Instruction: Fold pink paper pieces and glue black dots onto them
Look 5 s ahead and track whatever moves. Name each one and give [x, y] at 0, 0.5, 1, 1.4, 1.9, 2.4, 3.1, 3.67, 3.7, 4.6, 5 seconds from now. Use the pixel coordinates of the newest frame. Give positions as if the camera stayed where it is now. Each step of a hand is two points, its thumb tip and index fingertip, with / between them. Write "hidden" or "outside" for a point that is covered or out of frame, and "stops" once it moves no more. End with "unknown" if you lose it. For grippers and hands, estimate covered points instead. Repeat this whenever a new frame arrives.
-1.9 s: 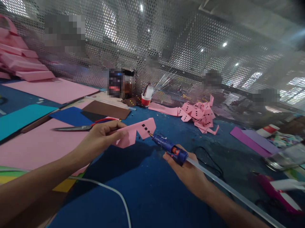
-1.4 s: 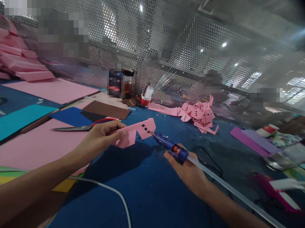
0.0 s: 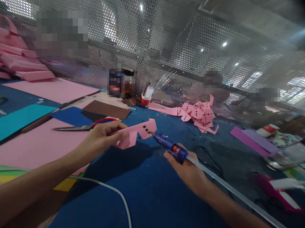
pink paper strip with black dots: [136, 132] [136, 132] [136, 132] [136, 132] [136, 132] [136, 133] [136, 133] [153, 147] [153, 147] [138, 138] [139, 140]
blue hot glue gun: [173, 148] [172, 148] [171, 150] [173, 150] [173, 148] [173, 148] [179, 146] [189, 137] [190, 137] [181, 151] [181, 154]
left hand: [130, 132]/[128, 136] [130, 132]/[129, 136] [129, 131]/[128, 137] [129, 131]/[128, 137] [130, 131]/[128, 137] [130, 132]/[128, 137] [131, 133]/[130, 137] [150, 146]/[147, 147] [151, 147]/[148, 147] [144, 136]/[140, 140] [144, 139]/[140, 142]
right hand: [166, 154]/[168, 156] [166, 154]/[169, 157] [165, 155]/[168, 159] [166, 155]/[169, 158] [167, 154]/[169, 157] [166, 154]/[169, 156] [169, 154]/[171, 158] [178, 144]/[176, 145] [178, 144]/[177, 145] [173, 158]/[172, 158] [174, 162]/[174, 163]

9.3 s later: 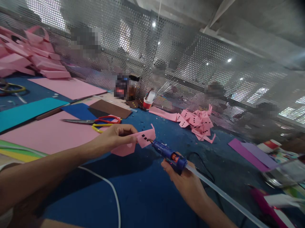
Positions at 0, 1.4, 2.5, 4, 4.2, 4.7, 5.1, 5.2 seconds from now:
pink paper strip with black dots: [135, 139] [134, 138] [161, 148] [159, 135] stops
blue hot glue gun: [171, 156] [172, 157] [203, 138] [177, 152] [176, 153] [173, 155] [170, 157] [170, 157]
left hand: [141, 137]/[138, 141] [141, 138]/[137, 141] [157, 142]/[156, 140] [147, 136]/[145, 138] stops
right hand: [164, 161]/[169, 168] [164, 163]/[167, 167] [187, 144]/[186, 143] [169, 160]/[170, 159] [168, 161]/[170, 161] [167, 163]/[171, 165] stops

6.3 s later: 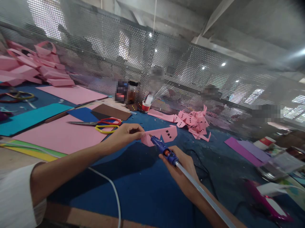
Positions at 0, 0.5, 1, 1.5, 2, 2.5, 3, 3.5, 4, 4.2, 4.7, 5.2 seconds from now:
pink paper strip with black dots: [159, 134] [159, 134] [159, 134] [158, 134] [158, 135] [158, 135] [156, 132] [134, 117] [127, 116] [127, 117] stops
blue hot glue gun: [164, 149] [165, 150] [165, 150] [165, 150] [164, 150] [164, 150] [171, 145] [171, 138] [159, 136] [158, 138] stops
left hand: [146, 133]/[144, 138] [146, 134]/[145, 137] [146, 133]/[144, 138] [146, 133]/[144, 138] [145, 134]/[143, 137] [145, 134]/[144, 138] [144, 132]/[143, 136] [124, 118]/[122, 120] [116, 116]/[115, 120] [116, 118]/[115, 121] [118, 119]/[117, 122] [119, 119]/[117, 122]
right hand: [163, 156]/[165, 156] [164, 156]/[166, 156] [165, 156]/[167, 157] [168, 157]/[168, 158] [167, 157]/[168, 159] [166, 156]/[168, 160] [163, 152]/[166, 157] [162, 143]/[164, 148] [153, 141]/[155, 145] stops

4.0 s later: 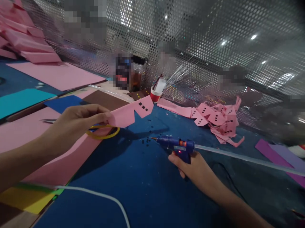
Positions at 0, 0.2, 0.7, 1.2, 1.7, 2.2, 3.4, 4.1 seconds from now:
pink paper strip with black dots: [130, 113] [129, 114] [130, 117] [131, 117] [132, 116] [134, 121] [147, 143] [149, 155]
blue hot glue gun: [176, 146] [174, 149] [171, 148] [170, 148] [178, 145] [184, 151] [190, 166] [178, 169]
left hand: [111, 115]/[111, 120] [112, 117]/[112, 120] [115, 120]/[114, 122] [116, 120]/[115, 122] [117, 121]/[115, 124] [117, 124]/[116, 128] [127, 145]/[126, 149] [131, 154]/[129, 161]
right hand: [169, 154]/[170, 158] [169, 156]/[171, 160] [166, 156]/[168, 160] [166, 156]/[167, 158] [170, 154]/[171, 158] [173, 161]/[175, 166] [171, 181]/[173, 182] [164, 182]/[168, 179]

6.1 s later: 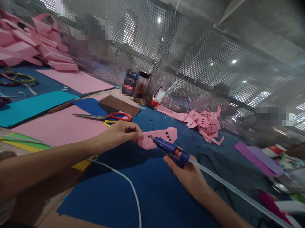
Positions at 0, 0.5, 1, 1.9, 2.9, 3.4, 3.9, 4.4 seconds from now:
pink paper strip with black dots: [157, 136] [156, 134] [155, 138] [155, 139] [154, 140] [155, 140] [155, 141] [155, 142]
blue hot glue gun: [173, 151] [175, 151] [173, 152] [169, 155] stops

